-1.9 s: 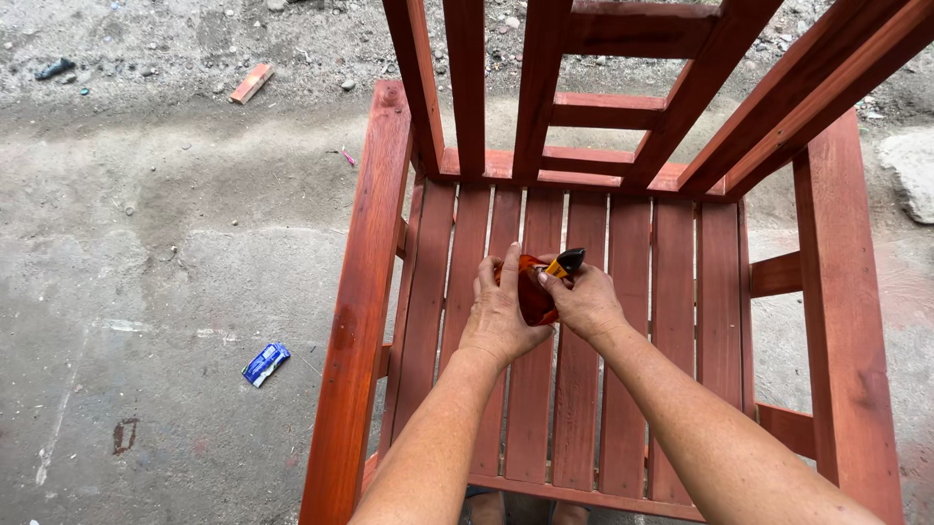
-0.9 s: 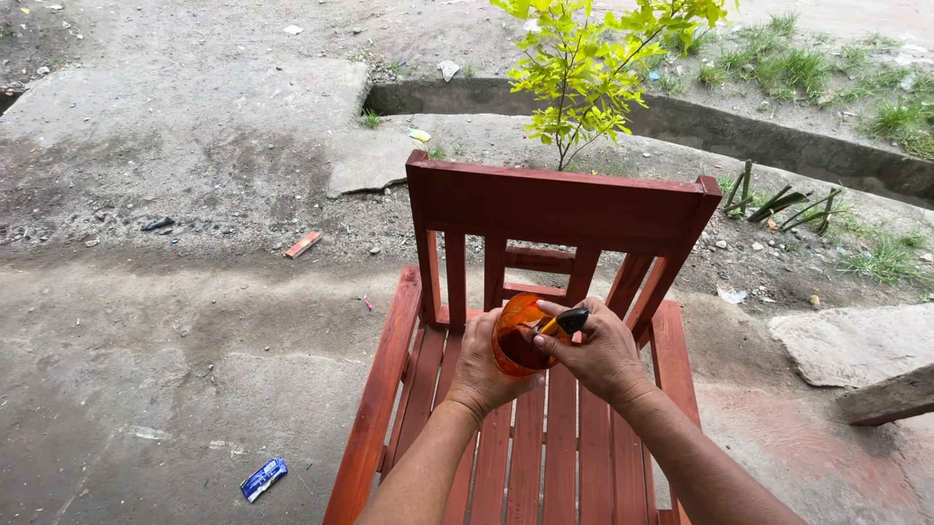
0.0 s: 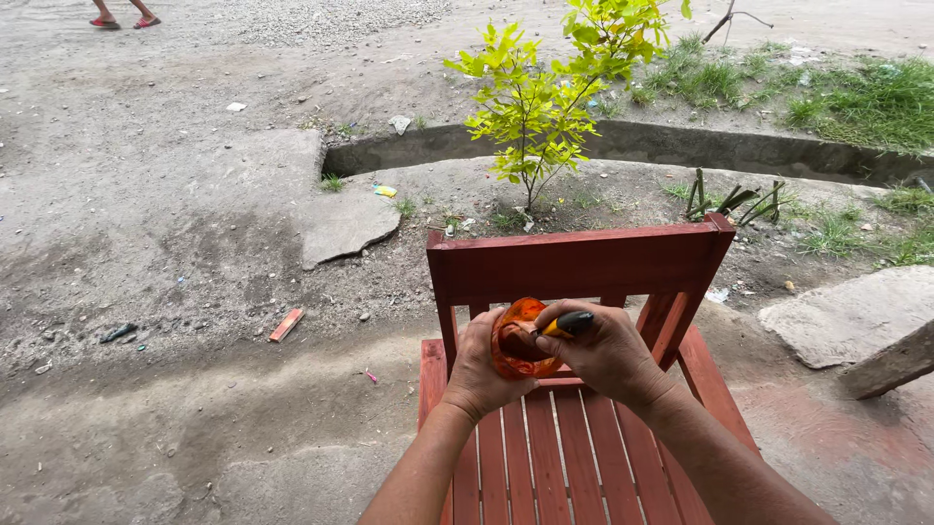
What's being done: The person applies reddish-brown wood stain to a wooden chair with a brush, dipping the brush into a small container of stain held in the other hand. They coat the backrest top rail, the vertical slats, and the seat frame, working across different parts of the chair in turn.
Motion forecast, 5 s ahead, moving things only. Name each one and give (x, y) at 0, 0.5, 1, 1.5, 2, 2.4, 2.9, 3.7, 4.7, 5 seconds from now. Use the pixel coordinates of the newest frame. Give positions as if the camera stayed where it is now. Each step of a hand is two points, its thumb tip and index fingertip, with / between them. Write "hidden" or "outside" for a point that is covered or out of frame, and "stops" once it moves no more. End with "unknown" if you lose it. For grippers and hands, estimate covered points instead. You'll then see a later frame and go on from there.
orange translucent plastic stain cup: (524, 340) (517, 320) (529, 314) (529, 302) (523, 301) (532, 301) (538, 307) (446, 324) (496, 315) (526, 309)
paintbrush with yellow and black handle: (546, 331) (548, 337) (570, 336) (571, 318) (586, 283) (586, 291) (615, 268) (556, 311) (649, 283) (721, 280)
left hand: (534, 382)/(505, 308) (537, 359)/(507, 303) (545, 358)/(511, 290) (553, 340)/(518, 285) (545, 337)/(512, 279) (558, 334)/(524, 279) (563, 339)/(530, 282) (475, 356)/(422, 305) (526, 347)/(475, 296) (554, 340)/(505, 289)
right hand: (536, 343)/(538, 327) (550, 343)/(540, 328) (567, 351)/(550, 341) (568, 338)/(548, 324) (588, 305)/(580, 289) (583, 311)/(572, 295) (629, 273)/(626, 253) (565, 320)/(567, 302) (656, 292)/(660, 279) (728, 293)/(735, 280)

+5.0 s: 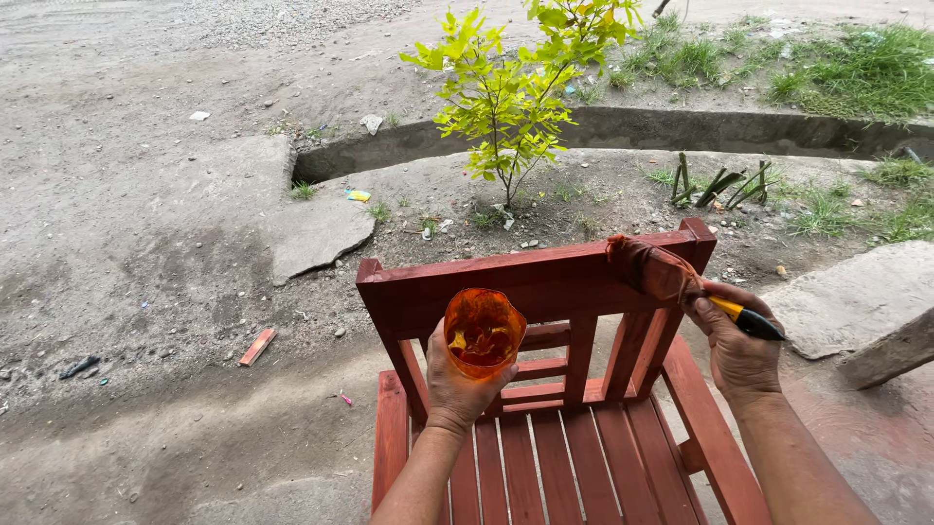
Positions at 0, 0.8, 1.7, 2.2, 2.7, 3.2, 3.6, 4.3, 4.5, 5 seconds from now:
orange translucent plastic stain cup: (483, 332) (462, 335) (429, 353) (428, 349) (435, 348) (393, 357) (384, 362) (467, 337) (471, 336) (410, 338)
paintbrush with yellow and black handle: (693, 290) (728, 313) (479, 341) (452, 356) (466, 357) (526, 323) (468, 339) (715, 314) (742, 326) (583, 315)
left hand: (515, 365)/(459, 312) (497, 372)/(439, 317) (457, 387)/(404, 333) (457, 383)/(429, 339) (468, 386)/(437, 333) (430, 384)/(377, 348) (424, 387)/(364, 354) (505, 368)/(445, 324) (511, 364)/(450, 322) (450, 369)/(390, 329)
right hand: (701, 304)/(708, 289) (728, 321)/(731, 307) (492, 360)/(483, 355) (462, 383)/(452, 383) (476, 383)/(467, 382) (534, 334)/(533, 324) (469, 353)/(465, 346) (716, 322)/(723, 313) (745, 329)/(750, 328) (568, 312)/(588, 317)

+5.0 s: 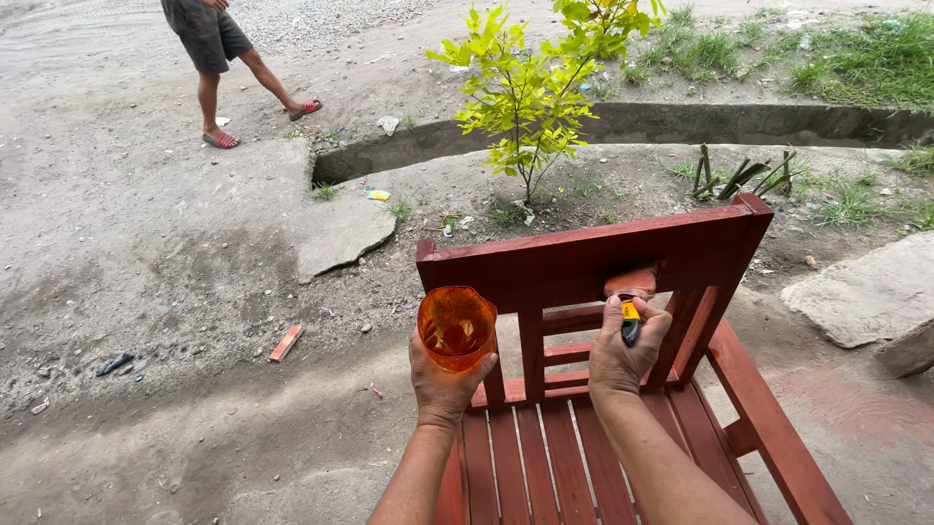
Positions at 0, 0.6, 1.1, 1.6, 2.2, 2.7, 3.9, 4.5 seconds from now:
orange translucent plastic stain cup: (455, 327) (410, 339) (412, 335) (486, 319) (495, 318) (433, 333) (393, 339) (401, 336)
paintbrush with yellow and black handle: (629, 302) (501, 340) (532, 328) (702, 306) (743, 306) (590, 327) (472, 334) (480, 321)
left hand: (495, 357)/(434, 318) (452, 362)/(391, 332) (456, 357)/(395, 332) (528, 345)/(465, 306) (537, 346)/(474, 307) (477, 358)/(415, 326) (438, 360)/(372, 338) (445, 356)/(384, 335)
right hand: (614, 299)/(633, 304) (489, 352)/(498, 346) (536, 328)/(542, 321) (708, 306)/(725, 299) (737, 298)/(763, 305) (578, 327)/(589, 328) (473, 348)/(470, 341) (484, 339)/(475, 336)

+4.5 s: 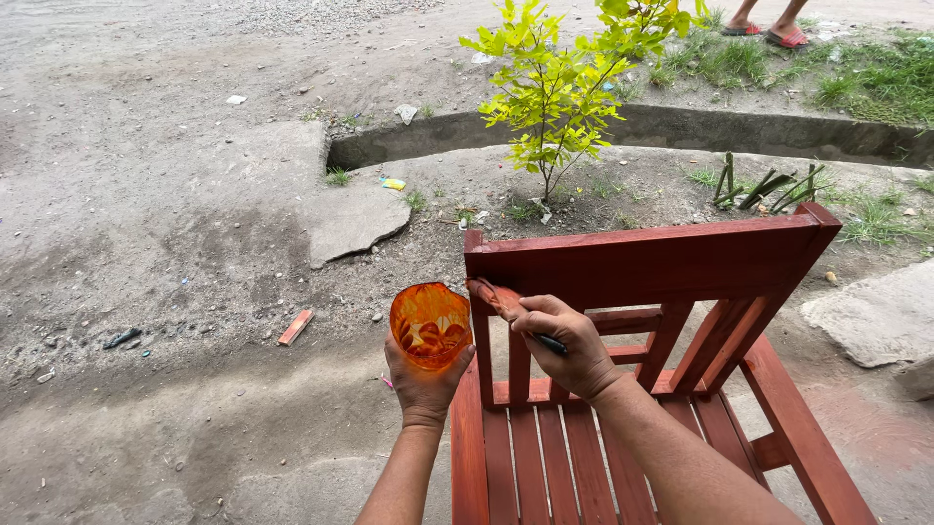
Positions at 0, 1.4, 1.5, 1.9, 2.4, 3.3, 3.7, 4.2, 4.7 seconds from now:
orange translucent plastic stain cup: (430, 325) (566, 282) (571, 279) (579, 280) (550, 295) (430, 343) (480, 341) (536, 333) (499, 357)
paintbrush with yellow and black handle: (518, 314) (858, 225) (879, 213) (854, 220) (830, 275) (516, 323) (645, 314) (780, 312) (719, 317)
left hand: (475, 348)/(413, 323) (608, 311)/(542, 265) (611, 308)/(548, 260) (621, 308)/(557, 263) (592, 324)/(528, 281) (477, 368)/(411, 338) (524, 366)/(453, 335) (578, 358)/(511, 320) (540, 383)/(462, 353)
right hand: (521, 332)/(513, 329) (870, 218)/(886, 215) (888, 209)/(909, 204) (865, 216)/(882, 215) (820, 279)/(838, 279) (517, 344)/(516, 335) (640, 321)/(641, 313) (780, 315)/(781, 310) (714, 316)/(722, 313)

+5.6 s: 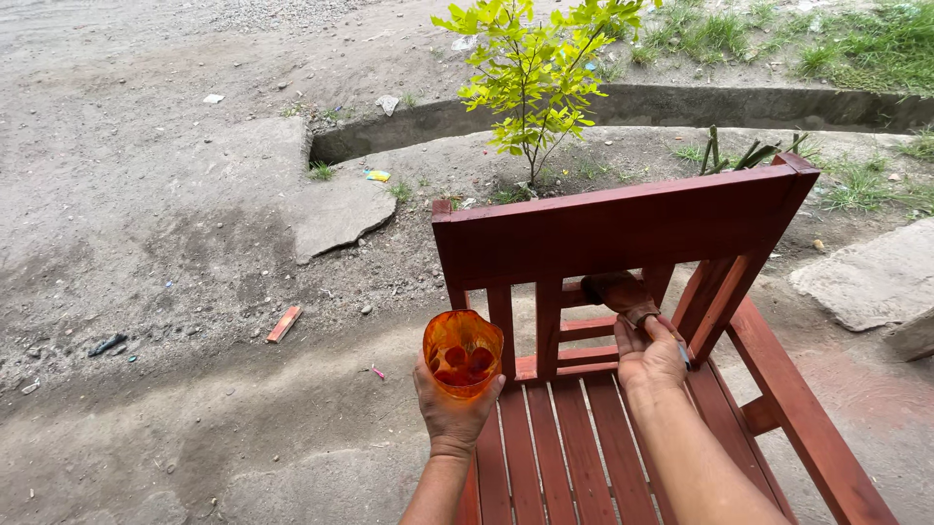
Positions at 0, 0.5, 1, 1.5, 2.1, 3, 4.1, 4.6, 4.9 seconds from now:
orange translucent plastic stain cup: (463, 351) (472, 345) (486, 341) (493, 341) (495, 343) (505, 339) (497, 361) stops
paintbrush with yellow and black handle: (642, 312) (619, 311) (664, 312) (654, 304) (628, 313) (638, 304) (602, 337) (597, 336) (643, 335)
left hand: (504, 377)/(434, 344) (513, 372)/(446, 332) (526, 367)/(454, 330) (534, 367)/(467, 330) (536, 369)/(468, 332) (547, 364)/(480, 325) (530, 388)/(468, 345) (542, 389)/(480, 345) (537, 390)/(477, 344)
right hand: (650, 318)/(661, 317) (625, 317)/(635, 311) (668, 313)/(678, 311) (654, 301)/(664, 299) (640, 339)/(624, 336) (630, 318)/(632, 316) (605, 343)/(614, 336) (595, 342)/(597, 337) (643, 334)/(649, 331)

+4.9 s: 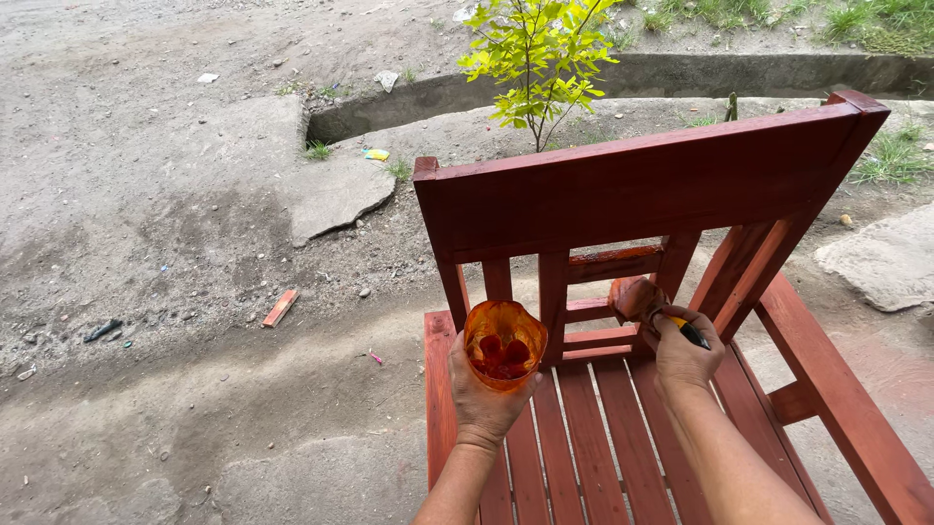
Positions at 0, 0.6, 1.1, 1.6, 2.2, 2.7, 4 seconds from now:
orange translucent plastic stain cup: (504, 344) (505, 353) (513, 358) (515, 366) (523, 340) (526, 327) (524, 289)
paintbrush with yellow and black handle: (660, 314) (632, 308) (630, 304) (651, 299) (622, 282) (623, 293) (654, 326)
left hand: (541, 375)/(473, 325) (543, 384)/(476, 334) (550, 392)/(483, 341) (551, 394)/(485, 354) (552, 373)/(494, 328) (554, 362)/(507, 313) (550, 322)/(489, 278)
right hand: (660, 312)/(666, 309) (639, 342)/(626, 336) (626, 336)/(617, 331) (648, 305)/(646, 301) (640, 286)/(641, 277) (628, 290)/(639, 285) (671, 326)/(673, 317)

